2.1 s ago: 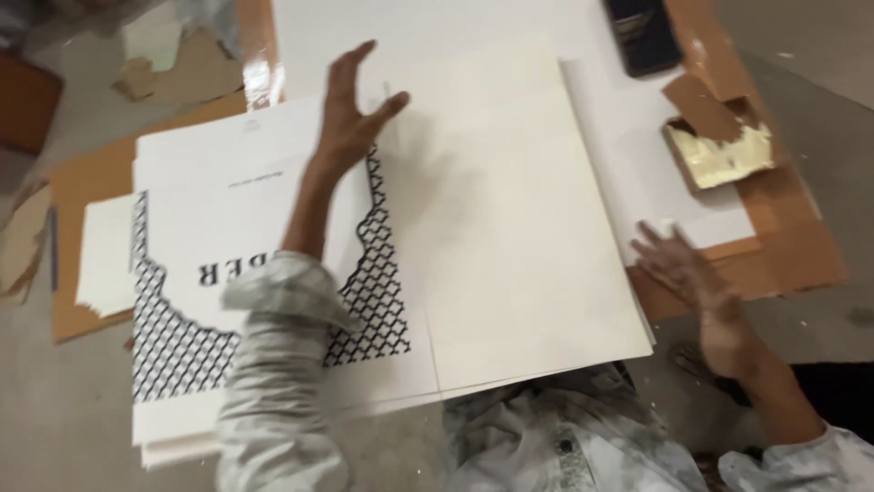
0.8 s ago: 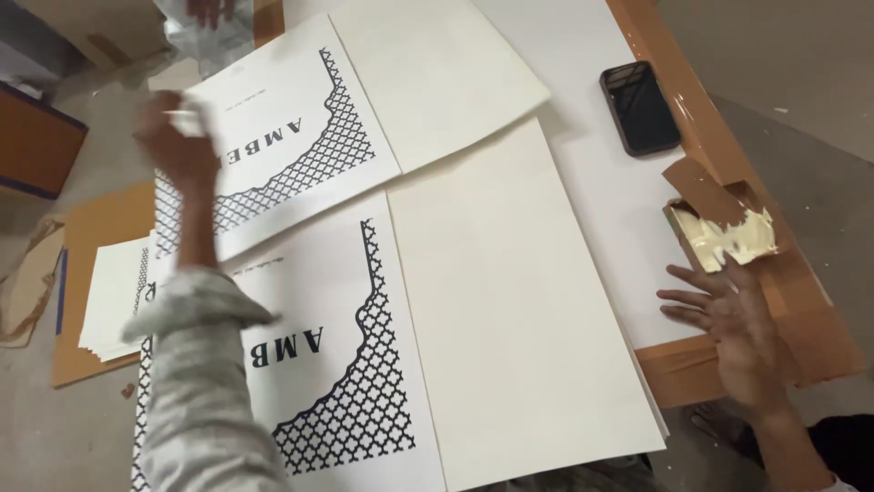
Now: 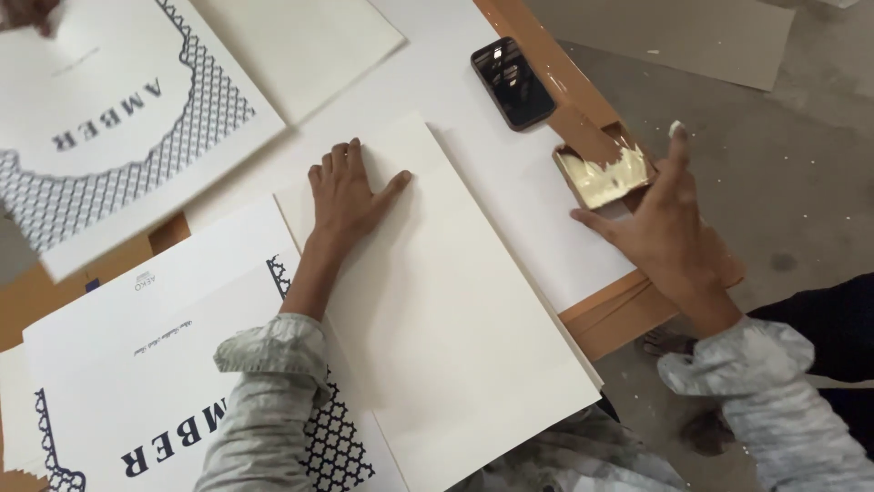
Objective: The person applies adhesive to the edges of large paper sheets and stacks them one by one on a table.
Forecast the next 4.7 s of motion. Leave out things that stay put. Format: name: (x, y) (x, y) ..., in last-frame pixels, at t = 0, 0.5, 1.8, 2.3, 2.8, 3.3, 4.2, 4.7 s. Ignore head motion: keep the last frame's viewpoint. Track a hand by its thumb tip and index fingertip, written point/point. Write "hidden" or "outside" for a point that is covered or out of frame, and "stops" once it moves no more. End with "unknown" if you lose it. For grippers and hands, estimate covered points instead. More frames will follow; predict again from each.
small cardboard glue tray: (604, 168) (585, 142) (582, 126) (578, 119) stops
left hand: (406, 175)/(355, 140) (414, 186)/(363, 150) (414, 187)/(372, 151) (403, 179)/(379, 143) stops
right hand: (578, 219)/(687, 129) (592, 181)/(639, 105) (597, 170)/(615, 140) (457, 146)/(433, 125) (453, 143)/(420, 132) (483, 193)/(443, 173) (567, 331)/(532, 313) (588, 380)/(554, 354)

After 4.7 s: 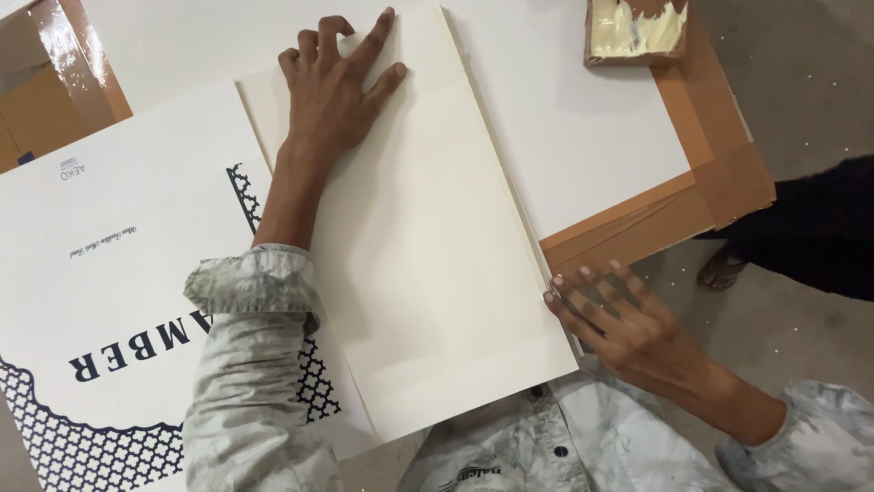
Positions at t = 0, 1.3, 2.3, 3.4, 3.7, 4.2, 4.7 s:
right hand: (580, 326)/(550, 298) (629, 67)/(632, 55) (603, 177)/(592, 147) (594, 335)/(563, 321) (607, 352)/(572, 346) (593, 233)/(570, 202) (469, 18)/outside

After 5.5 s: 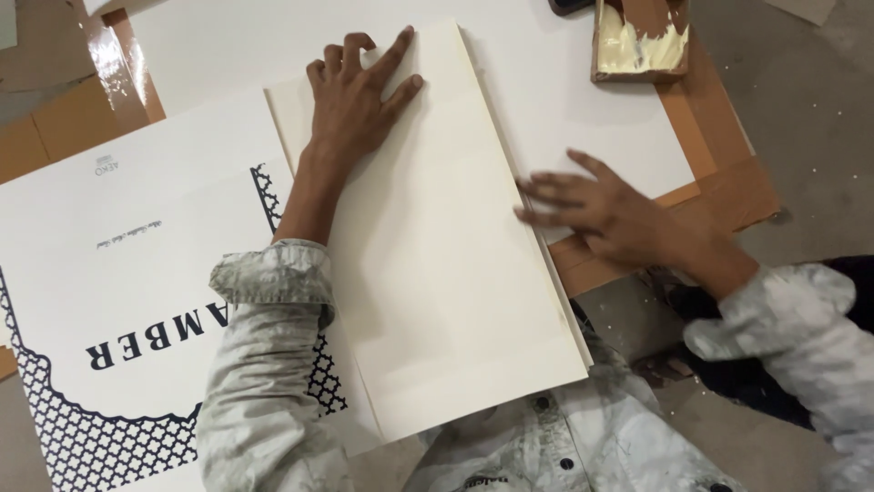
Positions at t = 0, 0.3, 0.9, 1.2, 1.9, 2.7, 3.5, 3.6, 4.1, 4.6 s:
large AMBER printed paper sheet: (307, 267) (307, 267) (307, 267) (307, 267) (307, 267) (307, 267) (340, 270) (335, 266) (319, 249) (239, 28)
left hand: (418, 82)/(406, 35) (417, 83)/(406, 35) (415, 83)/(402, 34) (417, 83)/(407, 34) (418, 81)/(407, 32) (290, 161)/(247, 54) (259, 131)/(214, 105) (261, 135)/(215, 114) (219, 89)/(164, 58) outside
right hand: (555, 223)/(514, 211) (621, 324)/(557, 331) (533, 129)/(502, 98) (493, 42)/(448, 9) (509, 112)/(461, 88) (667, 326)/(661, 293) (636, 289)/(630, 245) (635, 287)/(630, 242) (643, 274)/(640, 228) (650, 254)/(655, 203)

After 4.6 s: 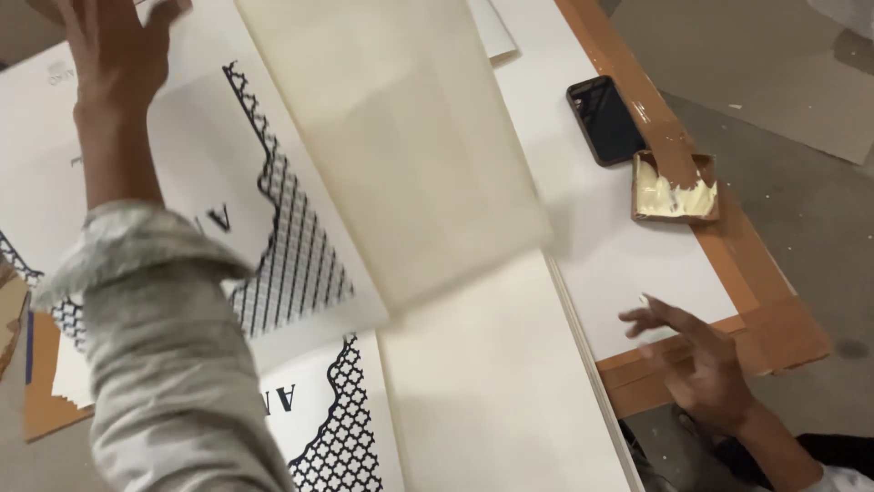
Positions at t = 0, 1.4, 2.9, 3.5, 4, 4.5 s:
large AMBER printed paper sheet: (280, 144) (260, 56) stops
left hand: (202, 12)/outside (467, 187)/(429, 145) stops
right hand: (643, 348)/(643, 299) (630, 195)/(652, 176) (487, 167)/(505, 119) (508, 161)/(483, 132) (512, 168)/(482, 144) (539, 233)/(502, 205)

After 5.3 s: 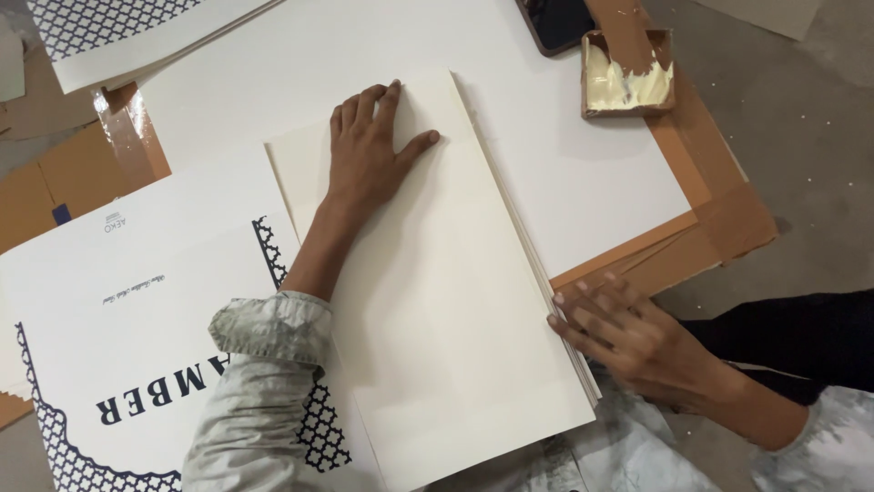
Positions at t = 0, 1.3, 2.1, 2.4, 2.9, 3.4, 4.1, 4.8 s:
right hand: (587, 343)/(553, 316) (601, 126)/(617, 106) (513, 137)/(493, 100) (476, 86)/(443, 64) (521, 168)/(476, 141) (566, 287)/(528, 264) (618, 399)/(584, 384) (596, 292)/(570, 255)

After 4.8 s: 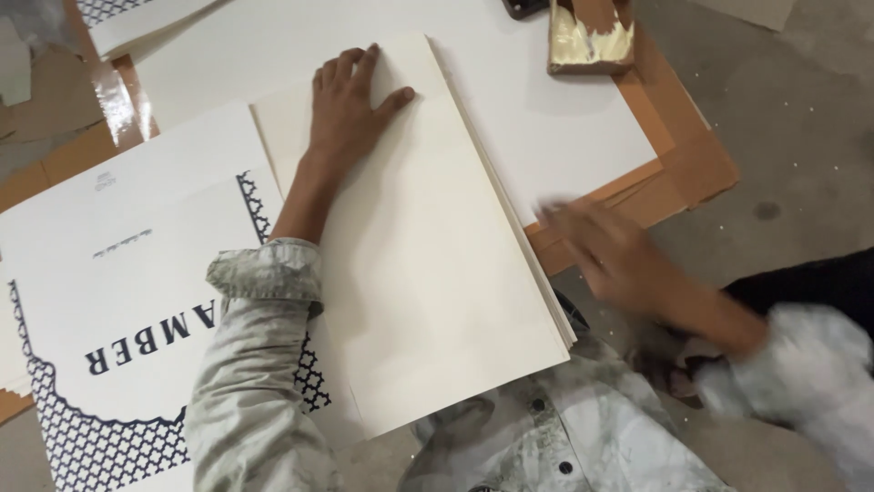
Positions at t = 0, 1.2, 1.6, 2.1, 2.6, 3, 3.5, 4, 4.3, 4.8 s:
large AMBER printed paper sheet: (294, 276) (294, 276) (294, 276) (294, 276) (307, 277) (301, 244) (292, 49) outside stops
left hand: (411, 94)/(373, 48) (398, 87)/(374, 47) (398, 86)/(373, 46) (383, 106)/(347, 35) (313, 170)/(280, 98) (301, 104)/(259, 70) outside (451, 100)/(419, 52) (430, 87)/(391, 43) (427, 85)/(390, 43)
right hand: (571, 248)/(544, 210) (604, 314)/(539, 321) (620, 358)/(575, 366) (606, 339)/(600, 325) (487, 126)/(488, 44) (497, 128)/(505, 44) (584, 107)/(597, 51) (562, 111)/(566, 78) (603, 80)/(613, 44) (598, 74)/(603, 50)

